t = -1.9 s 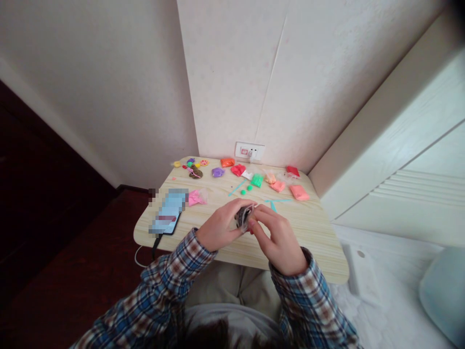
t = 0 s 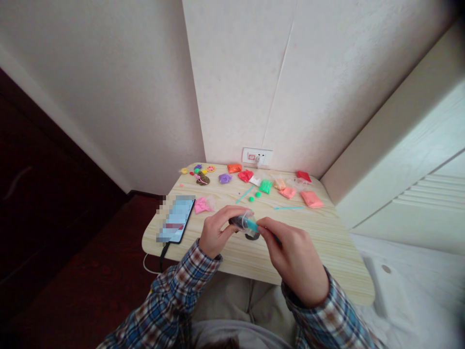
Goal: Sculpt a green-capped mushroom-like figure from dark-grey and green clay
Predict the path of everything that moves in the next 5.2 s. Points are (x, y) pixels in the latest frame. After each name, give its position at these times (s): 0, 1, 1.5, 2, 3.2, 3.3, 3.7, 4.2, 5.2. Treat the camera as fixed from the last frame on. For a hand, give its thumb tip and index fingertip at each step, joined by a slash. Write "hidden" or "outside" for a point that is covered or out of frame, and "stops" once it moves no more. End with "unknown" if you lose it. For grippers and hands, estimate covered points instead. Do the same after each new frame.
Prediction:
clear bag of dark-grey clay: (241, 222) (243, 228) (224, 206) (219, 209) stops
teal plastic sculpting knife: (253, 227) (259, 234) (320, 208) (282, 231) hidden hidden hidden hidden hidden
green-capped clay mushroom with dark-grey stem: (252, 236) (252, 236) (252, 236) (252, 236) (263, 223) (269, 226) (284, 236) (293, 248) (308, 264)
left hand: (243, 224)/(250, 215) (243, 222)/(259, 212) (221, 210)/(229, 196) (227, 222)/(232, 210) (260, 232)/(259, 220) (264, 233)/(264, 220) (276, 241)/(276, 226) (283, 252)/(280, 243) (280, 258)/(295, 248)
right hand: (259, 228)/(253, 238) (259, 237)/(260, 246) (318, 211)/(315, 221) (287, 231)/(287, 232) (261, 224)/(257, 213) (265, 226)/(261, 213) (287, 240)/(273, 220) (297, 265)/(269, 232) (301, 269)/(292, 254)

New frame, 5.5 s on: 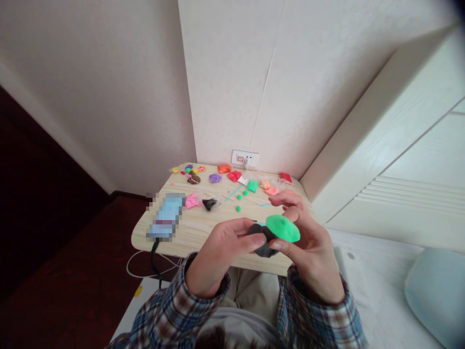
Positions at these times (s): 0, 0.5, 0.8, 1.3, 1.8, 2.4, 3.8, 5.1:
green-capped clay mushroom with dark-grey stem: (274, 235) (282, 247) (281, 243) (282, 236) (274, 229) (272, 224) (274, 235) (276, 224)
left hand: (269, 235)/(269, 235) (276, 249)/(274, 251) (276, 248)/(274, 248) (260, 222)/(274, 235) (272, 229)/(270, 237) (278, 232)/(273, 236) (272, 242)/(270, 249) (271, 228)/(268, 232)
right hand: (270, 239)/(274, 235) (288, 257)/(269, 241) (281, 249)/(274, 244) (273, 241)/(275, 237) (272, 234)/(265, 229) (275, 231)/(267, 225) (276, 236)/(258, 233) (275, 218)/(272, 217)

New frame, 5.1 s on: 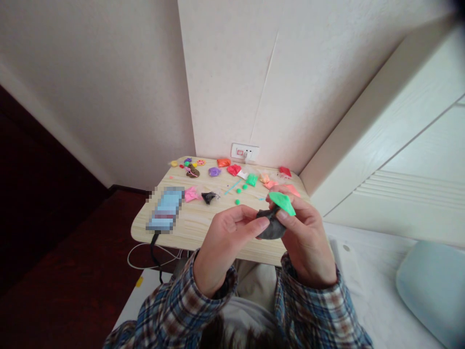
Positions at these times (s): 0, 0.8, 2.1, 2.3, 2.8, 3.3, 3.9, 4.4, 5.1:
green-capped clay mushroom with dark-grey stem: (276, 215) (283, 224) (252, 210) (239, 208) (229, 219) (230, 222) (228, 225) (240, 207) (262, 203)
left hand: (271, 219)/(267, 223) (279, 224)/(277, 232) (247, 207)/(245, 207) (234, 210)/(233, 207) (227, 218)/(234, 211) (230, 218)/(236, 215) (227, 228)/(227, 214) (233, 214)/(222, 203) (249, 209)/(255, 211)
right hand: (275, 209)/(272, 209) (285, 215)/(267, 204) (253, 211)/(251, 210) (242, 210)/(243, 211) (232, 219)/(233, 220) (234, 223)/(232, 221) (233, 226)/(231, 222) (241, 211)/(240, 210) (267, 208)/(258, 209)

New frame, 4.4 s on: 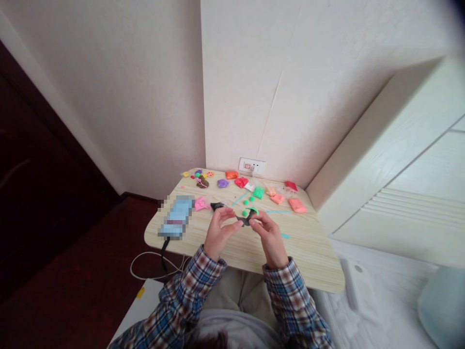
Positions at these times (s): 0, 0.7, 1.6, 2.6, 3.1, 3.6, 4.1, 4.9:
green-capped clay mushroom with dark-grey stem: (248, 217) (270, 212) (281, 215) (283, 225) (280, 222) (285, 230) (279, 222) (279, 220)
left hand: (242, 223)/(231, 212) (259, 217)/(264, 219) (268, 222)/(266, 221) (276, 227)/(272, 234) (280, 231)/(276, 228) (279, 234)/(281, 248) (274, 221)/(281, 236) (276, 224)/(274, 227)
right hand: (249, 221)/(248, 220) (275, 217)/(266, 218) (272, 224)/(269, 219) (281, 227)/(271, 226) (278, 225)/(266, 219) unknown

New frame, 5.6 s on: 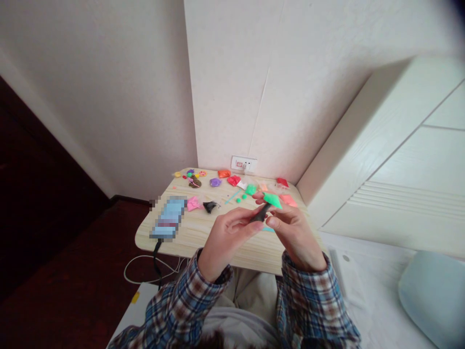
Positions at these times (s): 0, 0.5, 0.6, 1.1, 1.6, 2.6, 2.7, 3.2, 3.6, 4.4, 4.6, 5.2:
green-capped clay mushroom with dark-grey stem: (267, 207) (252, 212) (250, 211) (244, 212) (251, 216) (253, 220) (252, 219) (255, 220) (255, 211) (255, 210) (256, 210) (261, 208)
left hand: (267, 227)/(264, 216) (251, 225)/(246, 213) (247, 225)/(243, 216) (245, 228)/(239, 216) (249, 224)/(246, 221) (253, 224)/(258, 231) (251, 221)/(257, 230) (253, 225)/(252, 227) (254, 226)/(250, 221) (253, 218)/(254, 222) (250, 214)/(253, 223) (254, 219)/(252, 218)
right hand: (262, 218)/(256, 213) (249, 214)/(247, 212) (247, 213)/(247, 213) (240, 216)/(239, 216) (247, 218)/(243, 218) (251, 221)/(244, 217) (251, 220)/(245, 215) (251, 225)/(246, 221) (252, 219)/(249, 218) (255, 219)/(250, 216) stops

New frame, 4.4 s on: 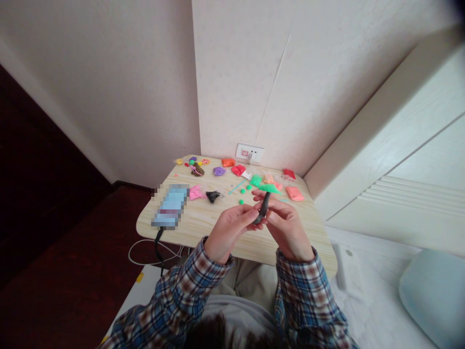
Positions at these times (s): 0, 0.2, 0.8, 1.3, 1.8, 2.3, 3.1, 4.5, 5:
green-capped clay mushroom with dark-grey stem: (265, 204) (266, 203) (272, 202) (266, 202) (255, 209) (248, 207) (238, 205) (243, 210) (245, 211)
left hand: (262, 212)/(262, 216) (259, 208)/(260, 217) (264, 214)/(260, 211) (260, 214)/(260, 208) (251, 212)/(250, 208) (250, 209)/(252, 203) (244, 210)/(244, 206) (247, 211)/(248, 208) (249, 213)/(249, 211)
right hand: (264, 213)/(258, 210) (261, 210)/(259, 209) (262, 210)/(258, 207) (259, 210)/(257, 207) (245, 216)/(248, 214) (246, 216)/(246, 215) (244, 218)/(244, 210) (251, 222)/(248, 218) (248, 218)/(246, 218)

